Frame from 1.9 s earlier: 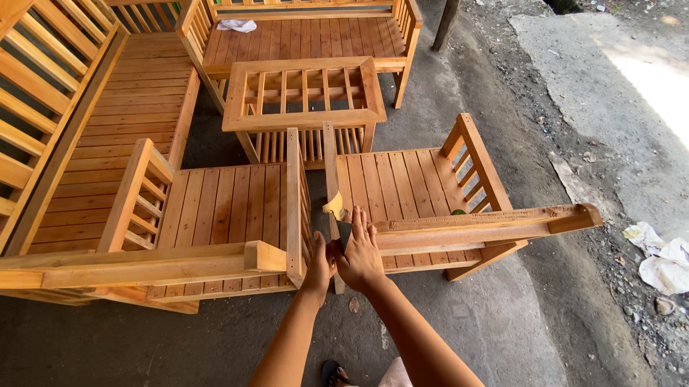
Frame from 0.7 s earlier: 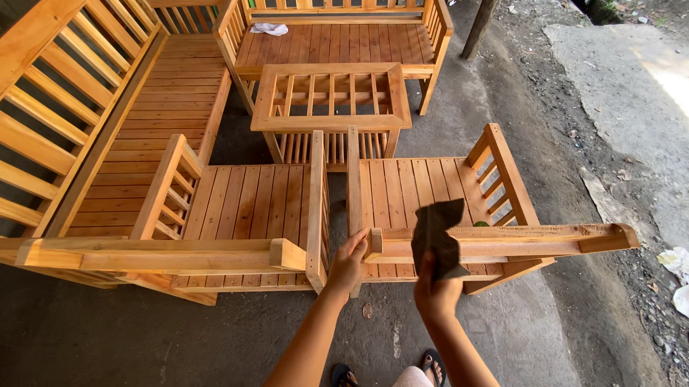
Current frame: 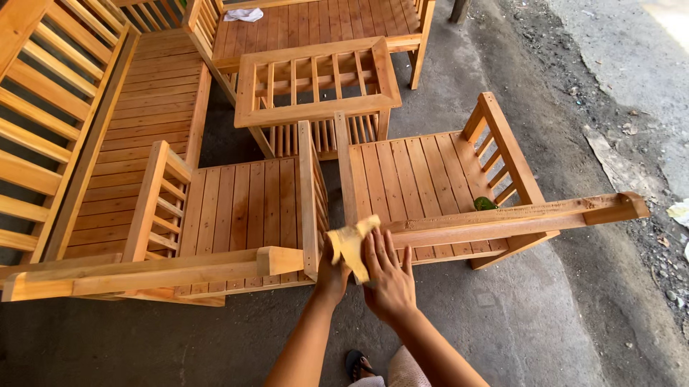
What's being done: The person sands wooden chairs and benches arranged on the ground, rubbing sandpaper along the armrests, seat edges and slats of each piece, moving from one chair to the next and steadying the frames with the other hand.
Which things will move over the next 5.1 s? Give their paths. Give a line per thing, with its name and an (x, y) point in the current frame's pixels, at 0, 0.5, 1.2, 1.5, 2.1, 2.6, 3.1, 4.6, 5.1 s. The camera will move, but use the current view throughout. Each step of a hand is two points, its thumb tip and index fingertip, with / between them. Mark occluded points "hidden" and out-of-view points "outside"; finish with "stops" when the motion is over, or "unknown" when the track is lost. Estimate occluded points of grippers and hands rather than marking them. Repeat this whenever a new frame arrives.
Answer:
sheet of sandpaper, yellow on one side and dark on the other: (353, 245) (347, 233) (353, 239) (363, 225) (360, 247) (352, 238) (398, 263) (365, 251) (360, 257)
left hand: (326, 233)/(355, 225) (324, 246)/(339, 235) (343, 247)/(350, 234) (359, 247)/(363, 236) (358, 251)/(361, 241) (350, 252)/(359, 244) (358, 249)/(361, 240) stops
right hand: (367, 274)/(371, 232) (363, 278)/(365, 228) (364, 279)/(368, 234) (362, 258)/(378, 226) (363, 292)/(379, 241) (357, 284)/(372, 232) (394, 288)/(394, 287) (369, 287)/(372, 258) (363, 291)/(372, 255)

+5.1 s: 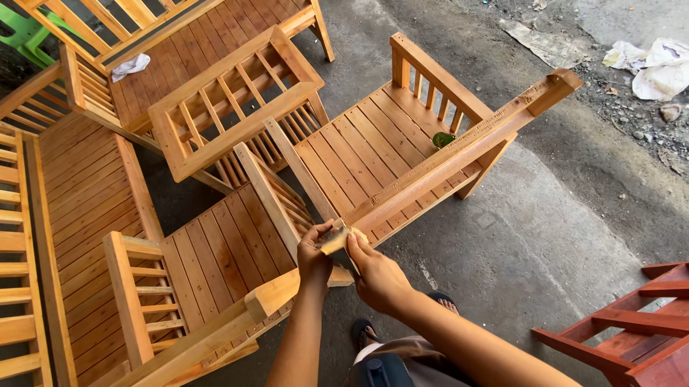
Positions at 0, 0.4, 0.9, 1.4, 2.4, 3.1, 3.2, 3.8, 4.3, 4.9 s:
sheet of sandpaper, yellow on one side and dark on the other: (338, 238) (398, 189) (320, 228) (317, 246) (347, 237) (330, 231) (347, 249) (328, 213) (402, 162) (332, 211)
left hand: (338, 234)/(335, 223) (337, 229)/(334, 224) (327, 229)/(329, 224) (308, 256)/(310, 245) (283, 248)/(288, 237) (291, 229)/(300, 219) (292, 231)/(300, 220) (295, 231)/(305, 220) (276, 235)/(284, 225) (296, 229)/(302, 220)
right hand: (356, 267)/(349, 230) (391, 208)/(383, 208) (345, 260)/(341, 218) (337, 256)/(333, 214) (376, 256)/(360, 226) (361, 253)/(342, 229) (369, 259)/(349, 233) (342, 225)/(332, 201) (406, 186)/(401, 176) (347, 224)/(337, 203)

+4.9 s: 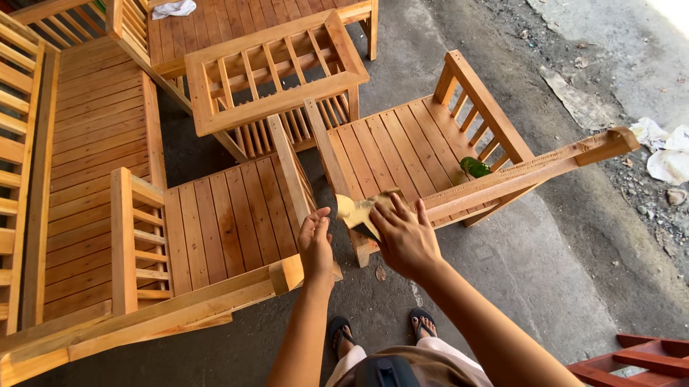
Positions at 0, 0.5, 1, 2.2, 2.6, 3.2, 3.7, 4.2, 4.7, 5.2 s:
sheet of sandpaper, yellow on one side and dark on the other: (365, 212) (369, 216) (358, 210) (406, 199) (476, 179) (419, 208) (419, 191) (419, 198) (421, 213) (414, 194)
left hand: (322, 219)/(330, 212) (326, 213)/(334, 207) (320, 217)/(326, 207) (346, 218)/(348, 209) (350, 204)/(352, 196) (374, 190)/(372, 182) (378, 192)/(366, 179) (386, 191)/(373, 177) stops
right hand: (377, 228)/(371, 206) (374, 237)/(370, 208) (373, 236)/(369, 204) (399, 228)/(398, 204) (461, 196)/(453, 178) (408, 228)/(404, 207) (408, 227)/(405, 204) (409, 226)/(408, 204) (407, 231)/(404, 205) (402, 228)/(402, 205)

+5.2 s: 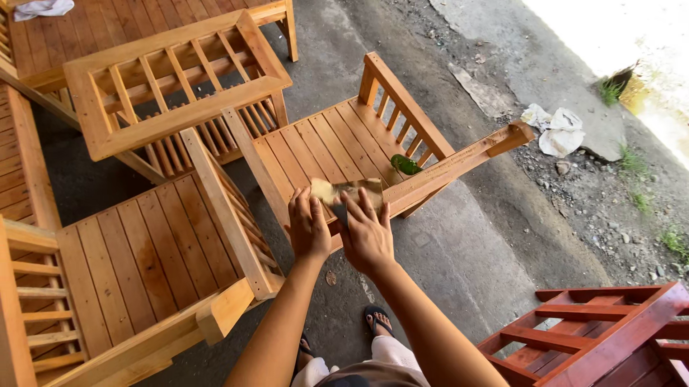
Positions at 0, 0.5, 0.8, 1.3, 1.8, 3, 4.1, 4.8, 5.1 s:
sheet of sandpaper, yellow on one side and dark on the other: (347, 197) (383, 183) (416, 169) (418, 175) (386, 186) (330, 201) (328, 214) (376, 185) (449, 141)
left hand: (313, 198)/(308, 187) (305, 199)/(298, 184) (298, 203)/(290, 186) (295, 204)/(290, 187) (286, 207)/(281, 187) (289, 200)/(281, 183) (288, 201)/(274, 192) (326, 200)/(319, 180) (354, 210)/(351, 195)
right hand: (339, 233)/(336, 210) (378, 214)/(373, 188) (403, 194)/(394, 174) (401, 200)/(399, 176) (378, 215)/(368, 190) (325, 229)/(316, 209) (335, 244)/(327, 219) (381, 214)/(369, 192) (434, 158)/(435, 141)

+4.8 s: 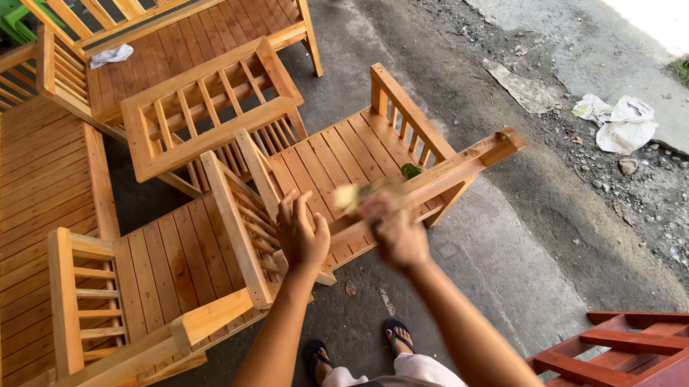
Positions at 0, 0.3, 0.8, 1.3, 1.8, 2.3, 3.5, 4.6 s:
sheet of sandpaper, yellow on one side and dark on the other: (366, 201) (449, 151) (450, 155) (457, 157) (458, 158) (445, 170) (442, 148) (405, 152)
left hand: (316, 218)/(308, 198) (347, 226)/(343, 211) (375, 222)/(370, 215) (388, 226)/(375, 218) (387, 199)/(374, 208) (325, 194)/(335, 185) (343, 188)/(331, 176) (441, 152)/(424, 139)
right hand: (372, 231)/(360, 208) (433, 169)/(435, 151) (432, 180)/(436, 159) (441, 182)/(443, 160) (443, 177)/(448, 156) (447, 199)/(437, 176) (435, 176)/(430, 159) (440, 122)/(429, 135)

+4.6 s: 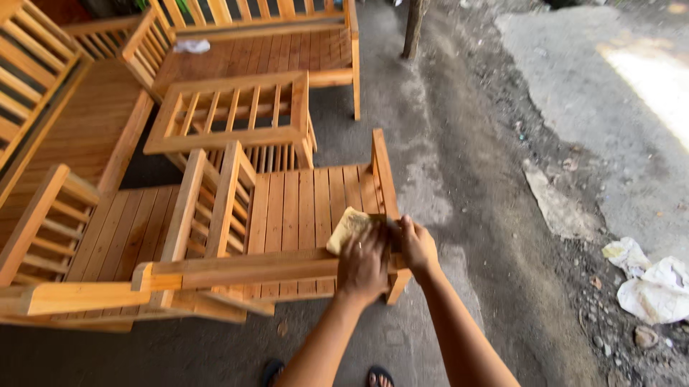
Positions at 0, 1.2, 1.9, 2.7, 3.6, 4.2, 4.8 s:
sheet of sandpaper, yellow on one side and dark on the other: (355, 232) (370, 191) (357, 242) stops
left hand: (388, 248)/(383, 227) (365, 204)/(366, 176) (386, 268)/(384, 241) (381, 271)/(385, 241) (390, 268)/(385, 242) (385, 275)/(391, 249) (380, 278)/(388, 251)
right hand: (404, 217)/(397, 224) (409, 167)/(421, 150) (391, 207)/(394, 198) (394, 210)/(403, 193) (403, 209)/(401, 195) (398, 212)/(400, 197) (399, 210)/(406, 195)

